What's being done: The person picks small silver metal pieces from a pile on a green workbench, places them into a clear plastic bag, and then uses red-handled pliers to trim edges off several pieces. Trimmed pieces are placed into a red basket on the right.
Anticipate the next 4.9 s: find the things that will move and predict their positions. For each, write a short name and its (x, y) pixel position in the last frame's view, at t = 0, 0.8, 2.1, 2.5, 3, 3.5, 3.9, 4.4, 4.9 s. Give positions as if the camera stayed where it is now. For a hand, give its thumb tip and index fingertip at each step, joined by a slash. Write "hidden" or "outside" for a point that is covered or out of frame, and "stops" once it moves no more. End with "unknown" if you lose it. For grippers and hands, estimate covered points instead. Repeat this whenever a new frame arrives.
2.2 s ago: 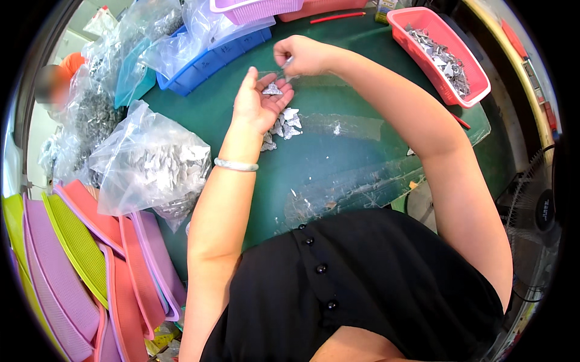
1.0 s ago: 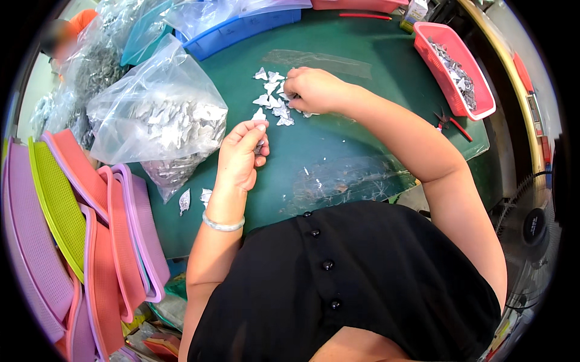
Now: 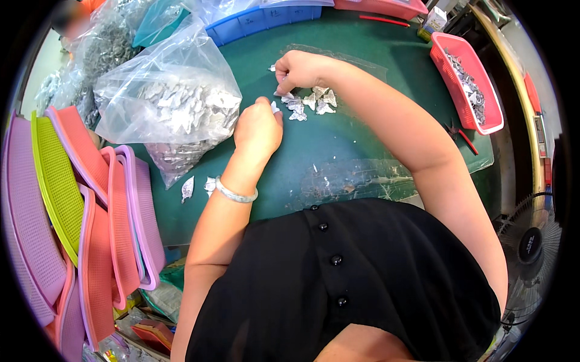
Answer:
handful of small silver metal pieces: (275, 110) (283, 136) (272, 130) (278, 116) (293, 112) (283, 124) (304, 103) (315, 104) (316, 99)
left hand: (278, 116)/(265, 108) (285, 123)/(281, 127) (283, 118)/(283, 116) (289, 120)/(277, 110) (302, 120)/(286, 113) (290, 106)/(292, 97) (321, 107)/(307, 99) (326, 113)/(307, 100) (330, 111)/(313, 95)
right hand: (282, 94)/(287, 86) (283, 89)/(293, 86) (298, 100)/(290, 88) (296, 105)/(292, 97) (317, 78)/(319, 77) (312, 107)/(311, 93) (339, 69)/(338, 65) (335, 104)/(334, 89) (323, 96)/(311, 87)

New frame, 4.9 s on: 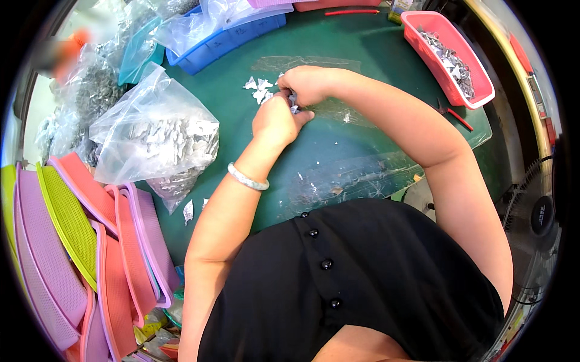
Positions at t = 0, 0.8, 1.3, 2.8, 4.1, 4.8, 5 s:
handful of small silver metal pieces: (294, 108) (283, 134) (273, 160) hidden hidden hidden hidden
small silver metal piece: hidden hidden hidden hidden (273, 120) (278, 127) (282, 130)
left hand: (310, 117)/(291, 104) (312, 122)/(299, 116) (297, 171)/(280, 178) (271, 180)/(267, 183) (234, 115)/(275, 102) (235, 116)/(277, 102) (237, 116)/(279, 105)
right hand: (301, 104)/(289, 97) (164, 61)/(164, 46) (105, 118)/(104, 105) (278, 80)/(270, 77) (310, 127)/(304, 121) (300, 146)/(301, 131) (291, 149)/(295, 133)

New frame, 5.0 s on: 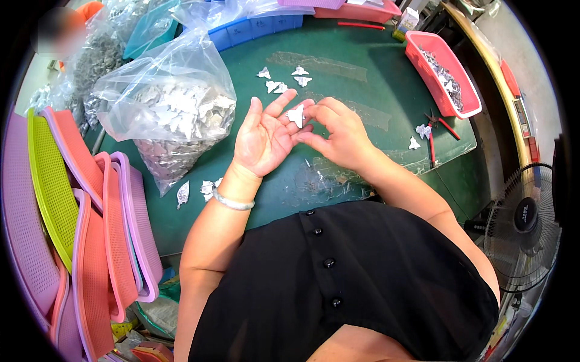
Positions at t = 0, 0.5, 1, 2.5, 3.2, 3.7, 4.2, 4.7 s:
bunch of small silver metal pieces: (283, 80) (283, 80) (283, 80) (283, 80) (269, 70) (267, 72) (272, 79) (271, 86)
small silver metal piece: (296, 116) (309, 106) (319, 105) hidden hidden hidden hidden hidden
left hand: (254, 96)/(297, 92) (268, 102)/(301, 100) (283, 113)/(305, 112) (279, 114)/(286, 115) stops
right hand: (304, 135)/(311, 118) (320, 107)/(315, 113) (333, 104)/(328, 109) (305, 83)/(307, 72) (274, 78)/(264, 66) (271, 83)/(269, 70) (279, 93)/(272, 82) (279, 92)/(271, 82)

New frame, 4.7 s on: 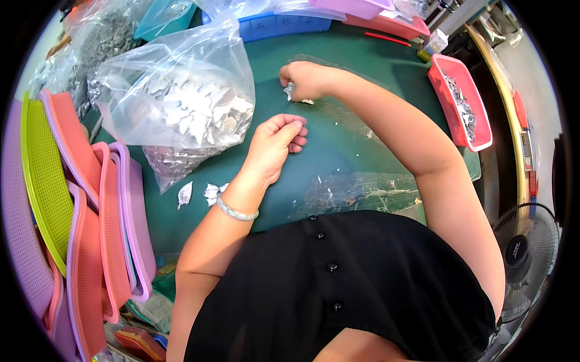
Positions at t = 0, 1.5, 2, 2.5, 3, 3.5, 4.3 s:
bunch of small silver metal pieces: (292, 92) (298, 143) hidden hidden hidden hidden hidden
small silver metal piece: (431, 157) (431, 157) (431, 157) (431, 157) (431, 157) (431, 157) (418, 160)
left hand: (298, 122)/(305, 122) (298, 120)/(308, 119) (128, 31)/(135, 26) (105, 147)/(99, 122) (207, 205)/(203, 191) (263, 205)/(261, 189) (409, 156)/(414, 150)
right hand: (296, 97)/(288, 85) (320, 131)/(312, 107) (382, 172)/(383, 159) (387, 206)/(390, 194) (440, 159)/(440, 146) (433, 159)/(430, 143) (429, 171)/(449, 153)

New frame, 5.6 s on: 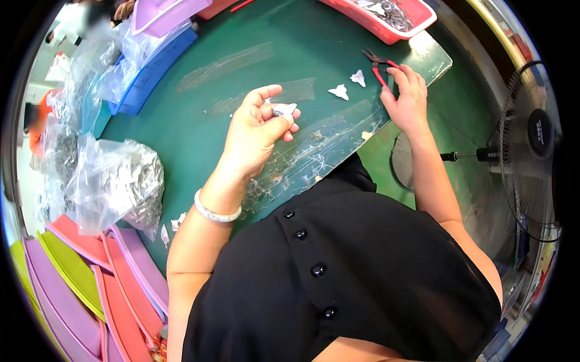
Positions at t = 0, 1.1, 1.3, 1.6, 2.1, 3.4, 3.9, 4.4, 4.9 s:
red-handled pliers: (382, 68) (389, 69) (389, 69) (395, 67) (404, 71) (389, 77) (350, 94) (345, 98) (344, 98)
small silver metal piece: (285, 111) (272, 120) (270, 120) (266, 122) (268, 123) (244, 122) (252, 108) (240, 103) (240, 103)
left hand: (291, 115)/(284, 95) (275, 120)/(273, 110) (273, 120)/(273, 112) (266, 121)/(272, 112) (265, 126)/(262, 104) (239, 120)/(249, 111) (244, 117)/(240, 104) (233, 111)/(230, 99) (233, 112)/(229, 99)
right hand: (386, 88)/(391, 69) (399, 83)/(396, 65) (399, 83)/(395, 66) (403, 80)/(399, 64) (415, 67)/(402, 60) (405, 88)/(383, 72) (364, 105)/(344, 90) (361, 112)/(340, 95) (361, 114)/(340, 95)

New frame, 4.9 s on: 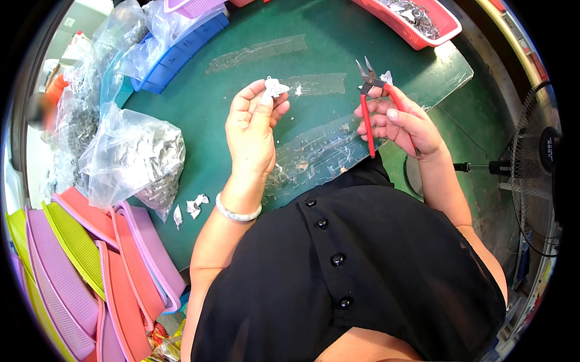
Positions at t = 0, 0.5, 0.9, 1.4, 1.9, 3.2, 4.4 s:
red-handled pliers: (376, 94) (407, 72) (420, 67) stops
small silver metal piece: (275, 88) (283, 94) (307, 104) (321, 104) (320, 104) (320, 105) hidden
small silver metal piece: (368, 89) (368, 89) (368, 89) (368, 89) (366, 89) (345, 98) (345, 100)
left hand: (267, 95)/(264, 83) (275, 100)/(273, 87) (298, 109)/(300, 95) (310, 107)/(313, 96) stops
right hand: (390, 111)/(371, 92) (407, 90)/(403, 70) (395, 84)/(399, 61) (371, 93)/(372, 79) (372, 93)/(371, 82) (349, 101)/(339, 92) (350, 101)/(340, 93)

